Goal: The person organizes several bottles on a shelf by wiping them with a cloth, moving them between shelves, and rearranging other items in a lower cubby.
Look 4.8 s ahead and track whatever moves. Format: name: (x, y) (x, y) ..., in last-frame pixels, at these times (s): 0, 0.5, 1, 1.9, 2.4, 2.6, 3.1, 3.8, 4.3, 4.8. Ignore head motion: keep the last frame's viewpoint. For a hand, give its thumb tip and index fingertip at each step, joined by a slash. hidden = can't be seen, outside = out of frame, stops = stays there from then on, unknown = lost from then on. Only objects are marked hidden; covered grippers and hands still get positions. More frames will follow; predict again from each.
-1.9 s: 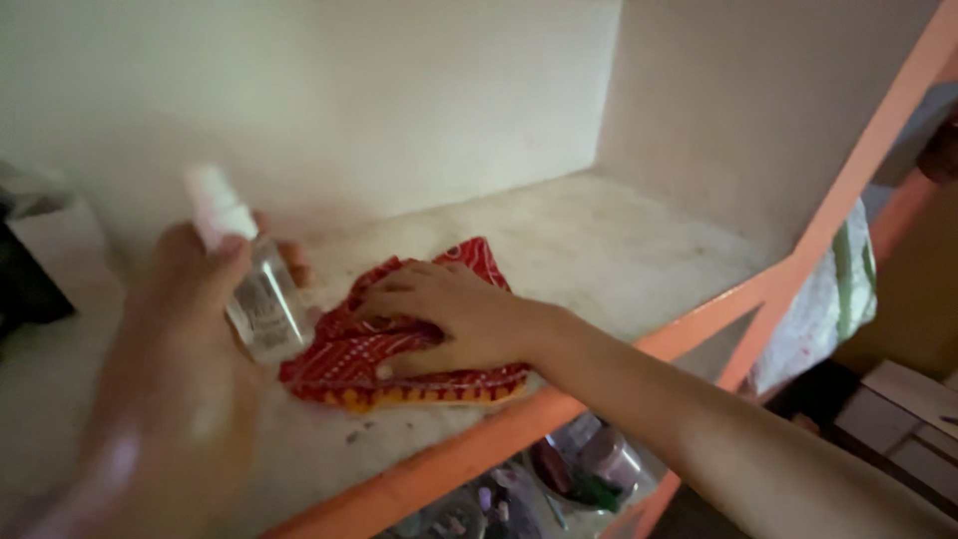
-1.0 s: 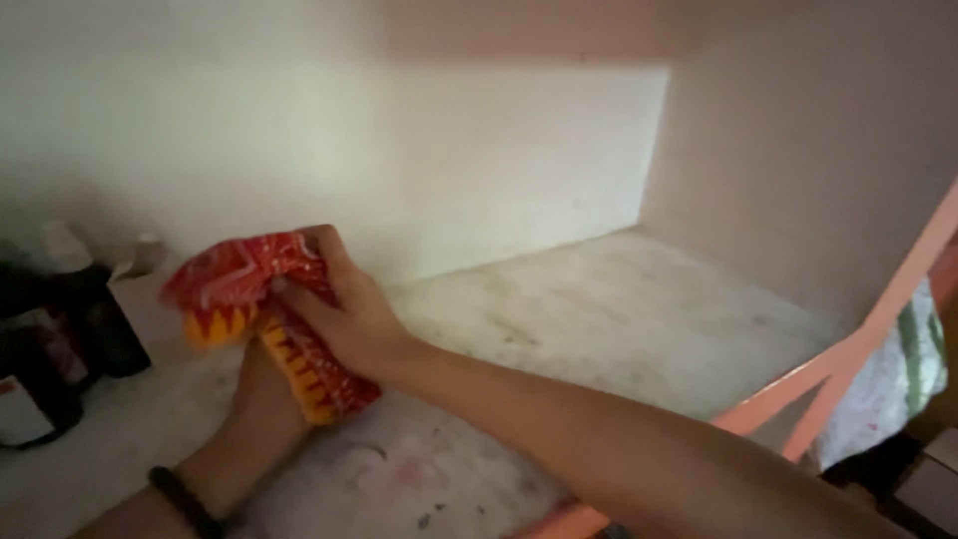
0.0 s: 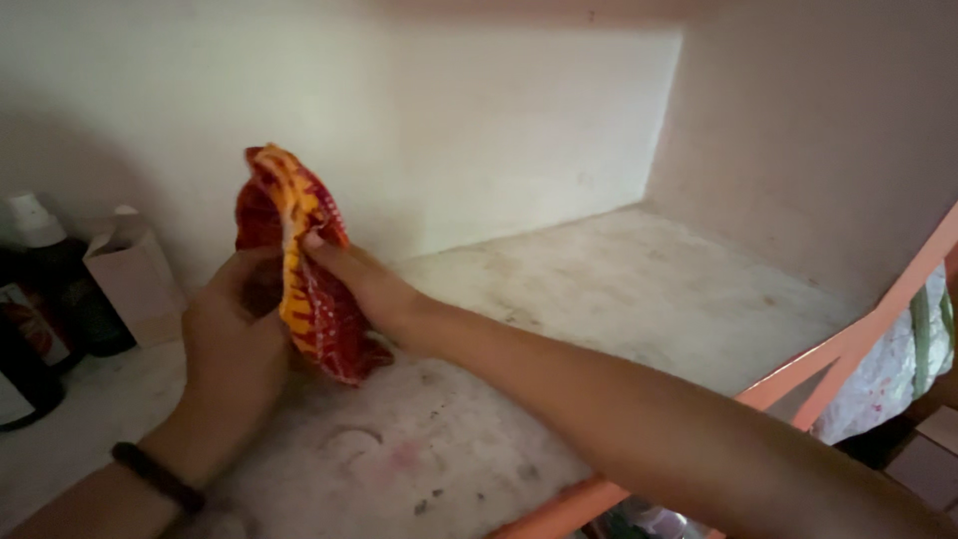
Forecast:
small clear spray bottle with white nozzle: (289, 273) (280, 247) (300, 259) (300, 268) (241, 266) (274, 276) (279, 275) (246, 272) (189, 270) (228, 245)
red and yellow patterned cloth: (307, 266) (310, 264) (332, 263) (365, 319) (385, 206) (352, 280) stops
left hand: (301, 292)/(296, 260) (301, 272)/(273, 248) (305, 261)/(289, 240) (310, 296)/(284, 246) (280, 269)/(244, 239) (298, 294)/(265, 218) (270, 254)/(291, 267) (213, 234)/(178, 232) (135, 250)/(66, 253) (138, 266)/(117, 223)
right hand: (313, 235)/(288, 266) (312, 221)/(288, 254) (323, 221)/(310, 243) (324, 258)/(307, 279) (371, 238)/(417, 164) (334, 224)/(344, 180) (288, 252)/(296, 235) (252, 314)/(262, 292) (193, 294)/(202, 275) (201, 275)/(240, 260)

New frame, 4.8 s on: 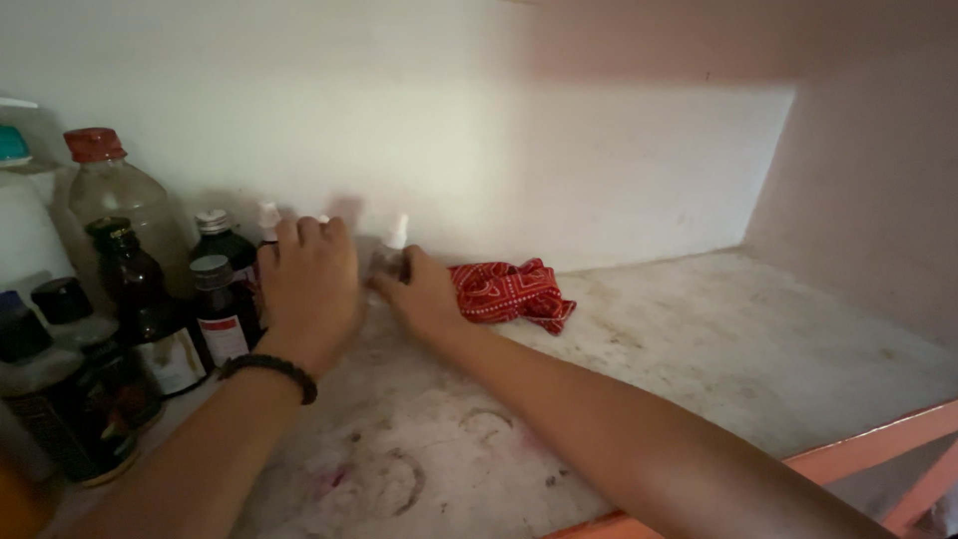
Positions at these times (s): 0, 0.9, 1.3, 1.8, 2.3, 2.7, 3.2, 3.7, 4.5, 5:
small clear spray bottle with white nozzle: (391, 259) (373, 275) (370, 277) (368, 278) (367, 285) (349, 287) (301, 304) (299, 295) (264, 309) (259, 312)
left hand: (341, 271)/(332, 237) (341, 278)/(349, 248) (331, 276)/(348, 238) (328, 275)/(347, 232) (327, 286)/(344, 233) (314, 263)/(320, 227) (303, 276)/(292, 251) (290, 282)/(294, 241) (258, 272)/(254, 254) (257, 272)/(251, 245)
right hand: (372, 281)/(396, 272) (365, 307)/(385, 282) (371, 310)/(385, 271) (377, 307)/(389, 276) (368, 314)/(389, 287) (343, 320)/(369, 303) (321, 338)/(330, 315) (318, 330)/(342, 303) (317, 337)/(324, 319) (320, 338)/(345, 276)

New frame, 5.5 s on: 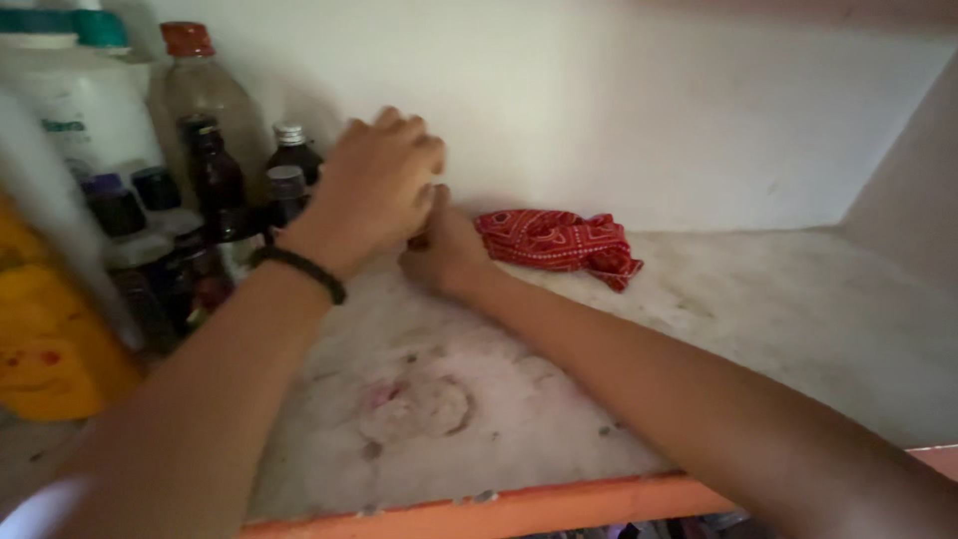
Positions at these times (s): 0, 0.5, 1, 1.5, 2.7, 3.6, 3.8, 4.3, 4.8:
red and yellow patterned cloth: (558, 244) (558, 244) (558, 244) (558, 244) (581, 241) (744, 434) (792, 524) outside outside
left hand: (420, 184)/(421, 175) (439, 208)/(465, 189) (467, 196)/(498, 143) (497, 188)/(509, 171) (553, 263)/(567, 182) (711, 319)/(685, 337) (758, 407)/(733, 409) outside outside/(449, 508)
right hand: (404, 251)/(413, 214) (412, 246)/(422, 216) (468, 217)/(457, 179) (527, 254)/(503, 203) (605, 228)/(602, 218) (842, 360)/(752, 349) (814, 521)/(724, 441) outside outside

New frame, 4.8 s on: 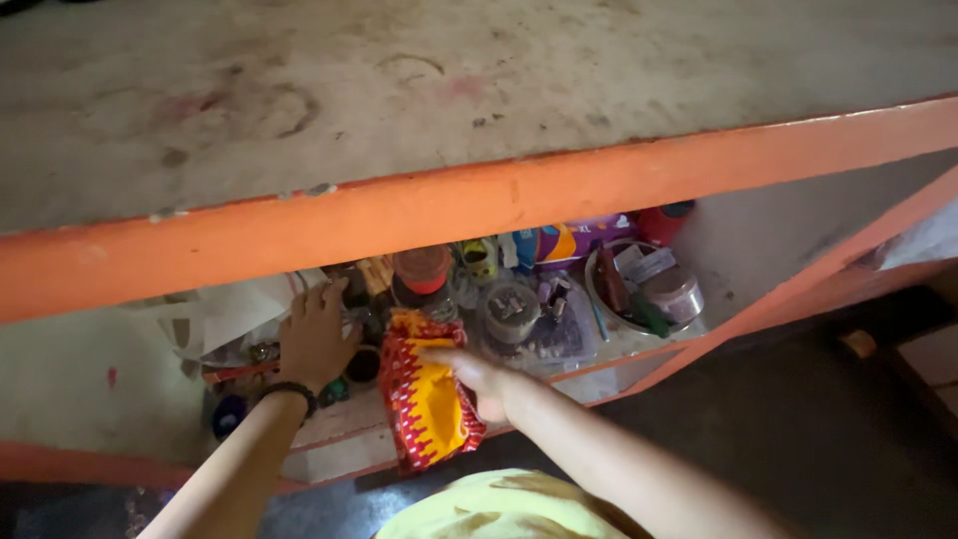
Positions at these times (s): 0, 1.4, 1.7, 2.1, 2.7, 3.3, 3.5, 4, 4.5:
red and yellow patterned cloth: (428, 389) (452, 353) (515, 350) (646, 312) outside outside outside outside outside
clear oil bottle with dark square cap: hidden (355, 340) (430, 382) (612, 356) outside outside outside outside outside
left hand: (356, 328)/(342, 281) (305, 273)/(244, 252) (420, 326)/(368, 271) (633, 351)/(600, 286) outside outside outside outside outside
right hand: (422, 353)/(409, 371) (457, 324)/(441, 332) (523, 333)/(511, 313) (634, 359)/(635, 325) outside outside outside outside outside

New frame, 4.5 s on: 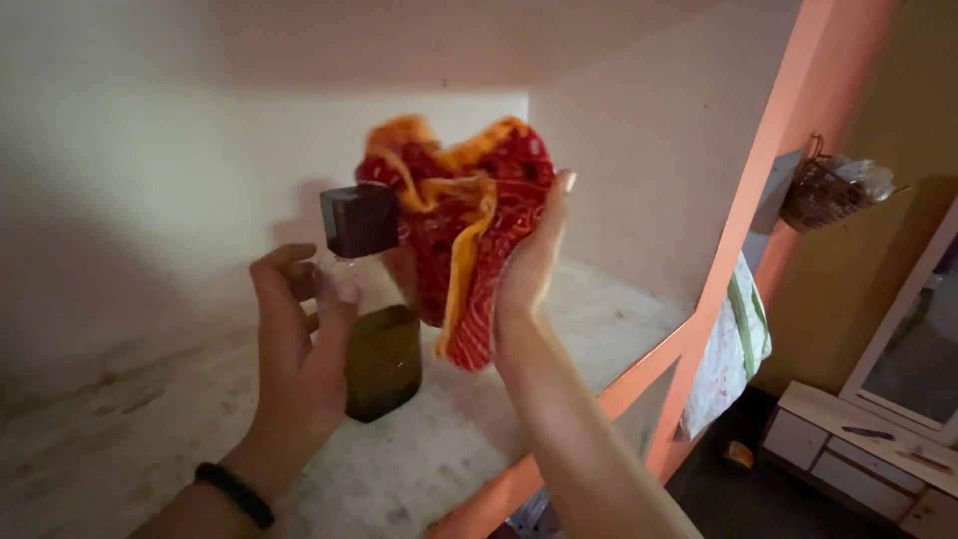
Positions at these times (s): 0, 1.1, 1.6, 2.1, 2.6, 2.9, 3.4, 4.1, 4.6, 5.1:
red and yellow patterned cloth: (457, 225) (358, 350) (332, 277) (308, 188) (302, 285) (329, 312) (329, 348) (401, 304) stops
clear oil bottle with dark square cap: (371, 304) (269, 309) (216, 275) (300, 324) (239, 306) (219, 295) (190, 282) (209, 317) (198, 319) (166, 328)
left hand: (351, 285)/(320, 251) (226, 280)/(232, 278) (247, 247)/(199, 267) (236, 254)/(285, 252) (248, 259)/(250, 258) (210, 240)/(213, 270) (194, 237)/(183, 230) (178, 209)/(162, 179) (164, 213)/(170, 201) (187, 233)/(95, 242)
right hand: (558, 187)/(487, 163) (331, 330)/(351, 323) (333, 326)/(329, 281) (313, 229)/(320, 167) (295, 309)/(284, 263) (320, 316)/(288, 326) (318, 300)/(313, 298) (241, 368)/(248, 311) (230, 379)/(248, 319) (170, 423)/(211, 267)

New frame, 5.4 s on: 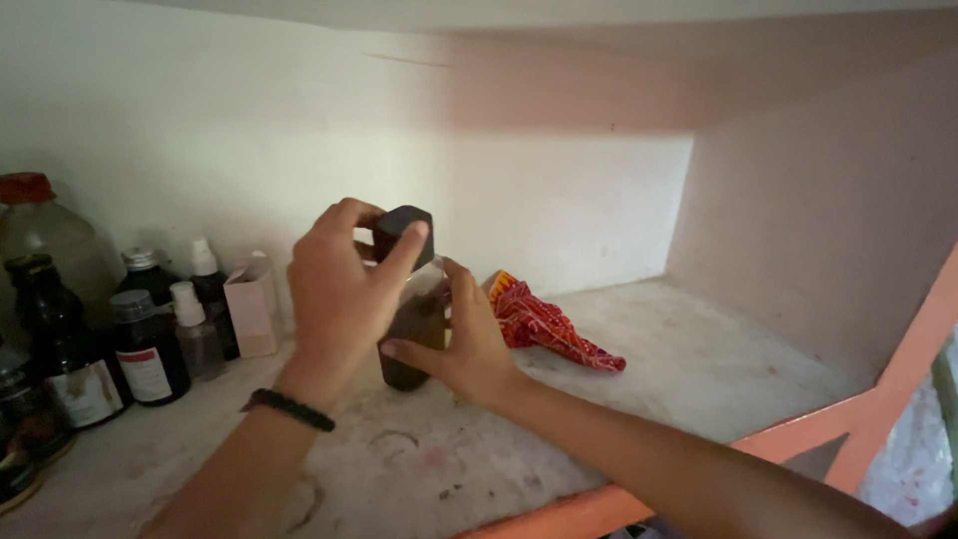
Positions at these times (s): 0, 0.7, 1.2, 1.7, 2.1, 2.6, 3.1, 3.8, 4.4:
clear oil bottle with dark square cap: (412, 302) (241, 346) (192, 373) (41, 433) outside outside outside outside outside
left hand: (422, 228)/(385, 229) (249, 234)/(205, 239) (221, 319)/(156, 231) outside outside outside outside outside outside
right hand: (390, 353)/(439, 259) (231, 407)/(247, 296) (247, 404)/(183, 351) (75, 518)/(91, 442) outside outside outside outside outside

